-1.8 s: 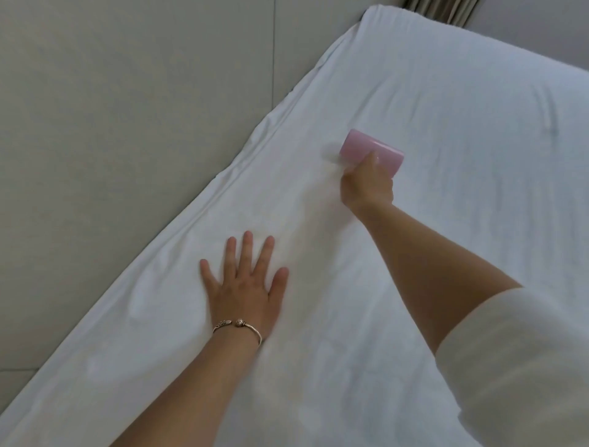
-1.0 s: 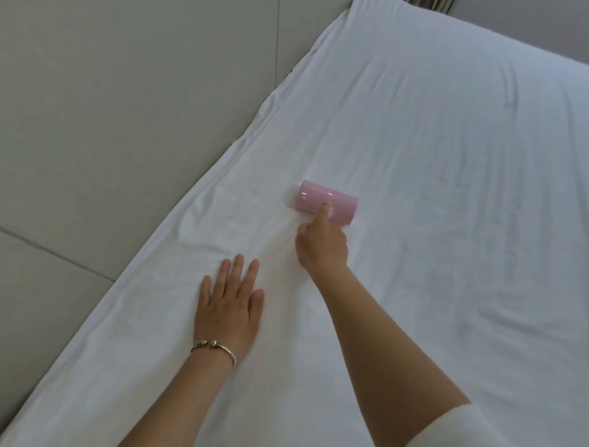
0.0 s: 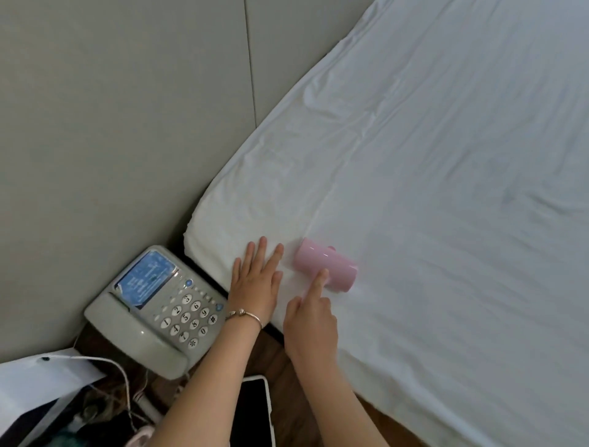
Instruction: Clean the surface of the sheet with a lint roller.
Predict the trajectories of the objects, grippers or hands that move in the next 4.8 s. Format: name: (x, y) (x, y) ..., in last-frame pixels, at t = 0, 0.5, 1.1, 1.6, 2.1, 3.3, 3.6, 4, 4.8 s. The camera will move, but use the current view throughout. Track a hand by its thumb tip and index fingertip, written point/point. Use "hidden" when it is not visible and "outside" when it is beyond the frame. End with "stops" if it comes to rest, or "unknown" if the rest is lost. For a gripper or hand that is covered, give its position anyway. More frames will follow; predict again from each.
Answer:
pink lint roller: (326, 265) (326, 310) (472, 164) (523, 58) (518, 42) (483, 184) (470, 251) (451, 329) (483, 396)
left hand: (278, 267)/(278, 242) (288, 307)/(284, 275) (420, 165)/(420, 152) (456, 88)/(457, 73) (451, 95)/(448, 82) (405, 208)/(402, 189) (381, 252)/(378, 227) (373, 290)/(371, 260) (384, 341)/(370, 299)
right hand: (302, 294)/(332, 266) (316, 336)/(320, 320) (465, 184)/(475, 171) (514, 71)/(514, 73) (505, 58)/(517, 38) (477, 201)/(487, 185) (458, 270)/(466, 259) (433, 356)/(444, 341) (496, 418)/(492, 414)

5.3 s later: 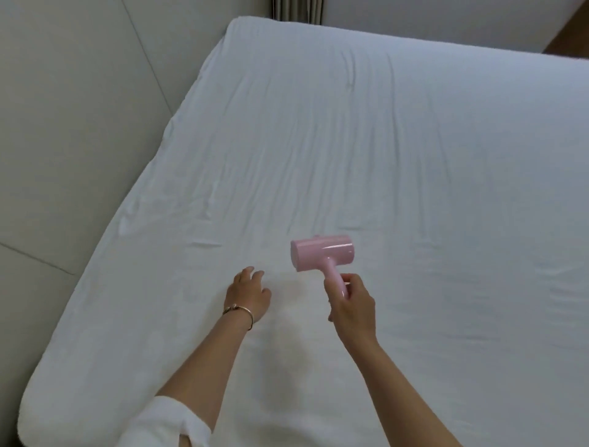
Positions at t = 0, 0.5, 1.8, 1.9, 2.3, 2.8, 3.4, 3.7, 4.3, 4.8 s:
pink lint roller: (323, 254) (321, 133) (319, 177) (320, 191) (323, 263) (335, 382) outside (372, 401) (365, 170) (358, 122)
left hand: (265, 285)/(261, 269) (289, 170)/(288, 160) (289, 189)/(286, 179) (290, 207)/(287, 198) (292, 264)/(289, 248) (290, 363)/(284, 337) (300, 443)/(286, 399) (299, 379)/(297, 348) (329, 188)/(323, 174) (336, 173)/(327, 160)
right hand: (330, 278)/(331, 287) (325, 143)/(325, 152) (319, 187)/(324, 189) (320, 203)/(324, 204) (324, 278)/(328, 284) (334, 408)/(342, 414) outside (374, 432)/(382, 442) (367, 177)/(371, 188) (363, 121)/(364, 130)

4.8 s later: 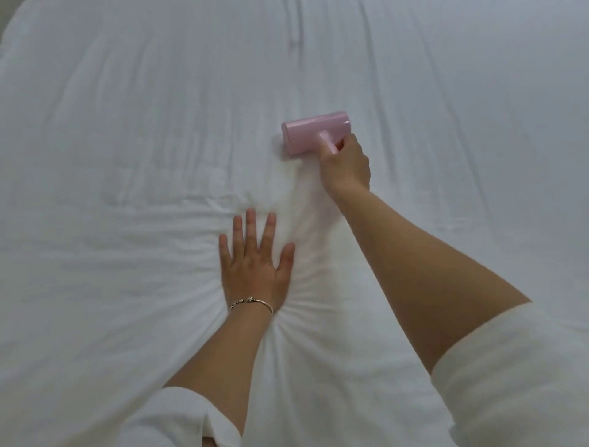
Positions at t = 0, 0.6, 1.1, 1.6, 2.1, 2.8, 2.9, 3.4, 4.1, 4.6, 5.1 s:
pink lint roller: (317, 134) (338, 239) outside outside outside outside outside (277, 163) (311, 324) outside outside
left hand: (286, 244)/(267, 214) (284, 244)/(266, 212) outside/(282, 401) outside outside outside (246, 425)/(235, 367) (252, 296)/(239, 261) (253, 327)/(239, 287) outside outside
right hand: (326, 132)/(330, 146) (343, 249)/(349, 266) outside outside outside outside outside (283, 158)/(291, 170) (320, 347)/(327, 358) outside outside

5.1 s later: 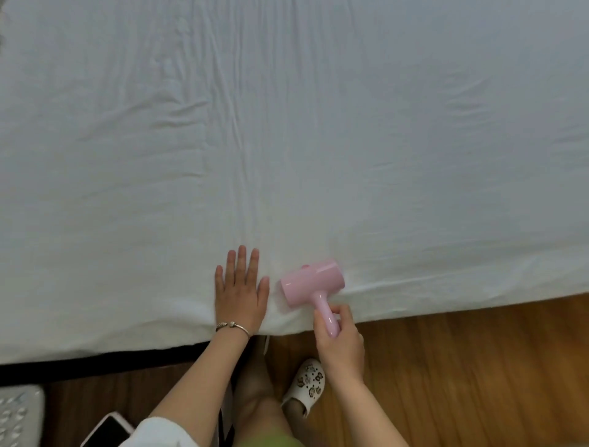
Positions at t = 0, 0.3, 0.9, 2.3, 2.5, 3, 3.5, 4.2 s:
pink lint roller: (313, 284) (331, 322) (402, 228) outside outside (318, 51) (347, 124) (412, 280)
left hand: (262, 280)/(251, 253) (281, 316)/(268, 281) (312, 247)/(299, 224) (284, 52)/(270, 41) (283, 53)/(270, 42) (287, 66)/(274, 56) (303, 138)/(288, 122) (354, 266)/(332, 247)
right hand: (319, 315)/(324, 320) (338, 348)/(342, 354) (413, 235)/(409, 255) outside outside/(305, 12) (322, 61)/(327, 68) (352, 139)/(360, 146) (421, 309)/(429, 316)

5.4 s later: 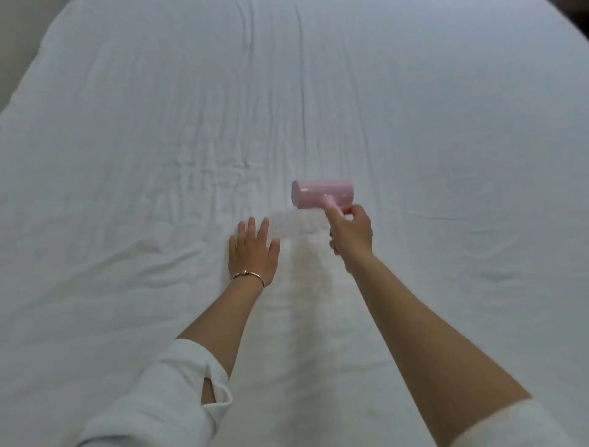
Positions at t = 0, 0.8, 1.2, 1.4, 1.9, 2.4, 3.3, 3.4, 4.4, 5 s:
pink lint roller: (323, 195) (297, 174) (328, 262) (349, 318) outside outside (299, 163) (296, 183) outside outside
left hand: (274, 238)/(263, 217) (274, 225)/(262, 205) (288, 284)/(278, 259) (299, 350)/(288, 322) outside outside (291, 317)/(277, 291) (290, 316)/(276, 290) outside outside
right hand: (328, 194)/(333, 213) (301, 174)/(309, 191) (336, 266)/(342, 286) (357, 328)/(366, 345) outside outside (308, 162)/(313, 173) (303, 178)/(309, 184) outside outside

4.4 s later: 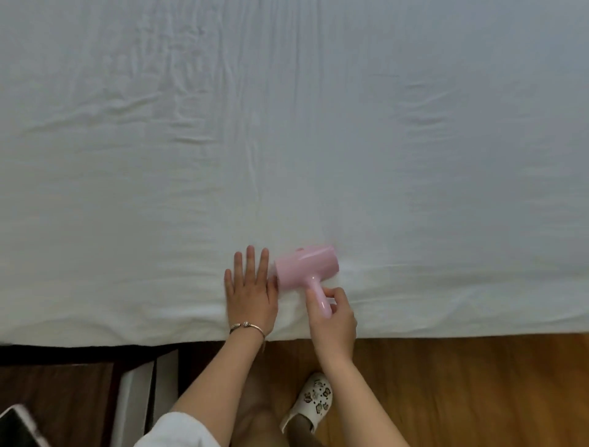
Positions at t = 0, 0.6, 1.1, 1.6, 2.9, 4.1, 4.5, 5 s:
pink lint roller: (306, 268) (345, 258) (347, 26) outside (357, 192) (426, 237) (422, 54) outside
left hand: (271, 278)/(261, 251) (280, 242)/(278, 224) (295, 77)/(290, 65) (297, 64)/(289, 49) (322, 190)/(322, 174) (353, 227)/(349, 204) (360, 107)/(356, 91) (368, 65)/(363, 46)
right hand: (310, 290)/(316, 296) (356, 275)/(357, 289) (352, 30)/(355, 53) outside (357, 214)/(365, 217) (432, 259)/(441, 264) (424, 63)/(428, 78) outside

